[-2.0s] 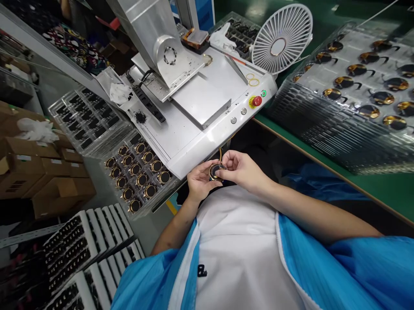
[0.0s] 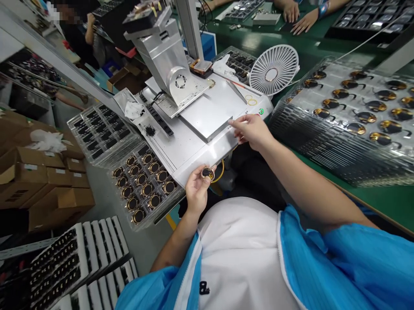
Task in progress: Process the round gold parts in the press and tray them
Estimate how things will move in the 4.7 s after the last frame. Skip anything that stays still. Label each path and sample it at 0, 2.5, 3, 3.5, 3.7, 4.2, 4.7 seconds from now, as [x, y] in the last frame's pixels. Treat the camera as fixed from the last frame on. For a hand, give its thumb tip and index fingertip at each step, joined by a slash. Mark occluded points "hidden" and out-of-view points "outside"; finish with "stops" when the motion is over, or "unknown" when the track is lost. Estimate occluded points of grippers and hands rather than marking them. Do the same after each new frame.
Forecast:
gold watch case: [144, 13] [144, 13] [144, 13] [158, 1] outside [273, 91] [256, 131]
gold watch case: [131, 161] [132, 166] [130, 156] [102, 120] [121, 30] [169, 13] outside
left hand: [210, 178]/[206, 167] [137, 169]/[134, 160] [133, 153]/[131, 160] [107, 137]/[110, 137] [129, 53]/[135, 60] [192, 60]/[182, 31] [192, 119]/[182, 75]

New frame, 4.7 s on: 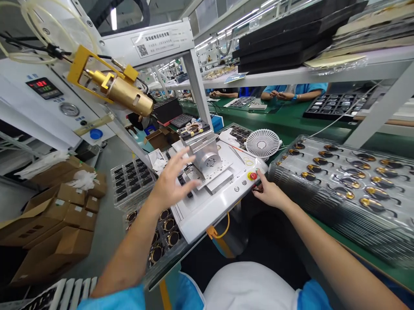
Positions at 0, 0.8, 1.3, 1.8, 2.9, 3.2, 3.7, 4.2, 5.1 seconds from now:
gold watch case: [257, 188] [236, 231] [231, 234] [232, 237] [224, 250] [241, 250] [236, 250] [235, 251] [226, 238]
round black watch screen: hidden [299, 145] [291, 148] [267, 177] [219, 219] [227, 210] [225, 216] [226, 219] [225, 234]
left hand: [201, 182]/[197, 157] [234, 238]/[234, 221] [230, 238]/[228, 225] [233, 243]/[231, 225] [231, 265]/[221, 219] [250, 267]/[238, 221] [245, 272]/[232, 228] [243, 270]/[235, 230] [230, 254]/[220, 228]
right hand: [253, 192]/[254, 172] [234, 254]/[235, 223] [286, 148]/[291, 148] [269, 173]/[264, 170] [231, 179]/[240, 180] [231, 217]/[228, 213] [227, 218]/[231, 218] [230, 221]/[234, 222] [225, 241]/[233, 232]

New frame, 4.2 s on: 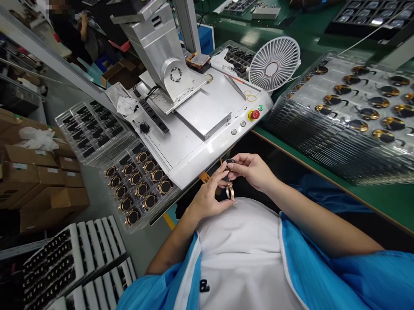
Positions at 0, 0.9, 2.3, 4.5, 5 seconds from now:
gold watch case: [230, 192] [220, 183] [209, 175] hidden hidden
round black watch screen: [229, 163] [227, 181] [210, 175] hidden hidden
left hand: [236, 205]/[229, 174] [225, 195]/[213, 174] [213, 181]/[207, 169] [162, 174]/[160, 170] [117, 171]/[115, 174]
right hand: [226, 166]/[229, 167] [220, 185]/[228, 176] [218, 118]/[233, 125] unknown

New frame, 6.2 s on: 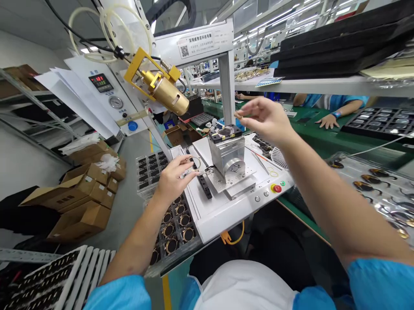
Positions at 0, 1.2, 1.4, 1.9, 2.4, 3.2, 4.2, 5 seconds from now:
gold watch case: [238, 115] [286, 199] [284, 202] [278, 200] [275, 210] [248, 239] [265, 260] [265, 267]
gold watch case: [195, 163] [222, 130] [221, 133] [211, 123] stops
round black watch screen: hidden hidden hidden hidden hidden [339, 159] [267, 224] [263, 227]
left hand: [198, 173]/[195, 166] [237, 149]/[228, 133] [235, 149]/[228, 134] [235, 152]/[228, 132] [255, 232]/[253, 218] [252, 243]/[248, 230] [271, 281]/[266, 233] [267, 284]/[259, 229]
right hand: [234, 125]/[238, 115] [287, 201]/[286, 200] [285, 202]/[285, 202] [275, 203]/[279, 184] [272, 216]/[272, 198] [325, 149]/[332, 156] [265, 226]/[260, 219] [262, 226]/[260, 224]

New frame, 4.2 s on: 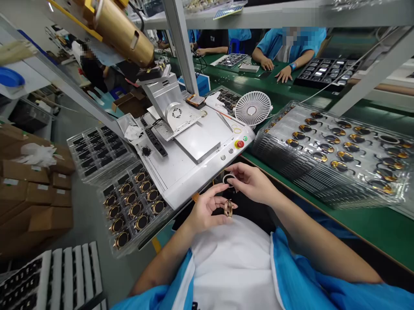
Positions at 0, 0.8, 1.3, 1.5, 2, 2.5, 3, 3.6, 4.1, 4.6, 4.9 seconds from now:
gold watch case: [228, 208] [227, 214] [217, 211] [213, 206] [207, 199] [206, 207] [231, 210] [226, 209] [215, 196] [217, 201] [217, 202]
round black watch screen: [229, 178] [226, 183] [218, 182] [216, 184] [210, 183] [205, 184] [222, 178] [227, 183] [225, 193] [218, 200] [217, 201]
left hand: [232, 224]/[229, 187] [229, 227]/[222, 185] [217, 222]/[215, 185] [212, 214]/[212, 182] [207, 204]/[209, 184] [208, 217]/[203, 185] [235, 222]/[228, 192] [230, 222]/[226, 199] [217, 208]/[211, 189] [220, 215]/[210, 192] [220, 215]/[209, 193]
right hand: [227, 181]/[223, 176] [225, 181]/[223, 180] [217, 180]/[218, 180] [218, 184]/[218, 188] [218, 169]/[221, 171] [219, 148]/[226, 144] [221, 180]/[219, 175] [223, 188]/[224, 183] [222, 197]/[228, 196] [216, 205]/[225, 196] [217, 205]/[224, 196]

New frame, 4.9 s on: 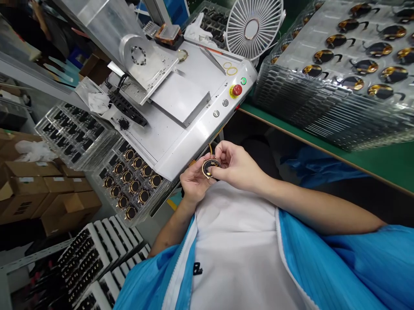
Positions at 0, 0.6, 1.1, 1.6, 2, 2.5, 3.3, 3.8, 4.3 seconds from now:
gold watch case: [210, 168] [212, 170] [207, 165] [200, 164] [201, 157] [204, 157] hidden hidden hidden
round black watch screen: [211, 167] [212, 169] [207, 165] [200, 164] [201, 157] [204, 157] hidden hidden hidden
left hand: [216, 181]/[201, 160] [214, 183]/[201, 161] [212, 174]/[199, 156] [206, 173]/[194, 155] [213, 165]/[190, 143] [215, 164]/[192, 144] [226, 166]/[226, 161] [134, 168]/[123, 161] [113, 169]/[120, 169]
right hand: [210, 171]/[217, 160] [207, 172]/[218, 159] [198, 171]/[214, 165] [204, 89]/[211, 91] [194, 153]/[211, 151] [201, 156]/[213, 154] unknown

